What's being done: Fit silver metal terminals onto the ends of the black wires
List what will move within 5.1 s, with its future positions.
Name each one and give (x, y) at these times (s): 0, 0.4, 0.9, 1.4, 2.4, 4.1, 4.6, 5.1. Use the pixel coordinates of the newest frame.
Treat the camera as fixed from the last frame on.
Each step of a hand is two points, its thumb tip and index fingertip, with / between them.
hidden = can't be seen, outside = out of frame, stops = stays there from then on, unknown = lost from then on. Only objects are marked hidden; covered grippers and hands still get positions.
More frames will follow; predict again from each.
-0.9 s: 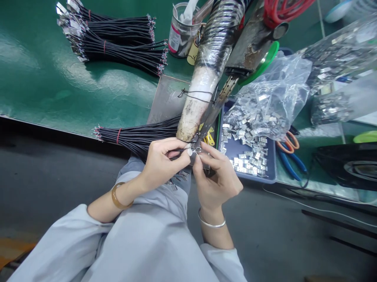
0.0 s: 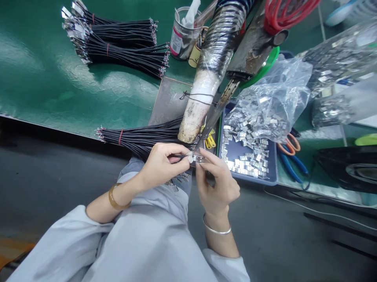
black wire: (176, 156) (171, 160) (173, 159) (174, 156) (173, 154) (160, 160) (160, 160) hidden
silver metal terminal: (196, 158) (194, 162) (194, 164) (198, 159) (196, 154) (185, 180) stops
left hand: (189, 158)/(194, 163) (187, 163)/(187, 171) (189, 166)/(191, 171) (191, 162)/(191, 167) (192, 154)/(190, 159) unknown

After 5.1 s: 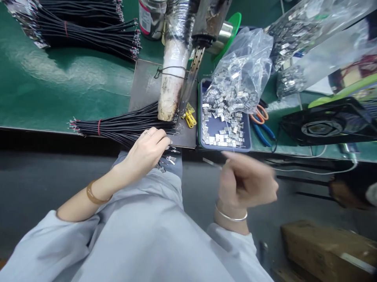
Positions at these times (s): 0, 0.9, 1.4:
left hand: (164, 143)/(164, 150) (171, 138)/(167, 137) (172, 141)/(170, 141)
right hand: (212, 165)/(208, 152) (223, 118)/(226, 125) (180, 139)/(177, 142)

